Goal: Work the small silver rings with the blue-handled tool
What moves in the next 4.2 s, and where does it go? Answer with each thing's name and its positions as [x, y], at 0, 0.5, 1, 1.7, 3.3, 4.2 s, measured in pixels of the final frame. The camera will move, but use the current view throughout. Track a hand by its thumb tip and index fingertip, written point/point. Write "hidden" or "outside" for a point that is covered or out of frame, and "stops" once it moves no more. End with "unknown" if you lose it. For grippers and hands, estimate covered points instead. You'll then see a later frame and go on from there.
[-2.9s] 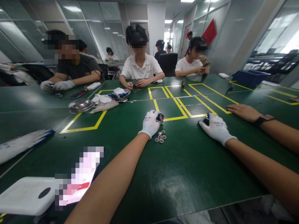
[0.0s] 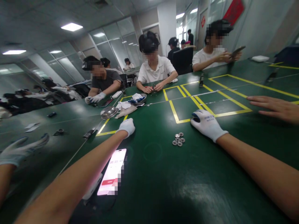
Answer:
black cylindrical housing: hidden hidden [207, 109] [188, 121] [177, 114] [171, 116]
left hand: [133, 126]/[133, 125] [149, 120]/[147, 121] [188, 117]/[185, 117] [179, 116]/[178, 113] [184, 116]/[181, 111] [169, 105]/[171, 109]
right hand: [191, 119]/[191, 116] [194, 117]/[194, 115] [202, 109]/[202, 106] [185, 123]/[184, 120] [190, 111]/[187, 114] [182, 135]/[179, 134]

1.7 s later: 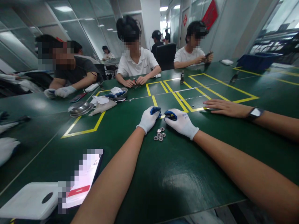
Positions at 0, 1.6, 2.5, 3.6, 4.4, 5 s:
black cylindrical housing: [169, 116] [158, 109] [153, 111] [160, 112] stops
small silver ring: [163, 129] [163, 129] [163, 130] [162, 111] hidden hidden
left hand: [160, 111]/[160, 109] [165, 111]/[162, 106] [150, 100]/[153, 105] [163, 115]/[164, 109] stops
right hand: [166, 118]/[165, 115] [170, 106]/[168, 109] [163, 130]/[161, 129] [168, 115]/[163, 109] [166, 117]/[164, 112] [167, 116]/[164, 113]

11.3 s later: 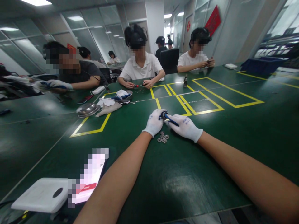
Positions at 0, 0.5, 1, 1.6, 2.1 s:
right hand: [169, 123]/[165, 115] [169, 123]/[165, 116] [169, 123]/[166, 119] [170, 123]/[166, 119] [168, 122]/[167, 124]

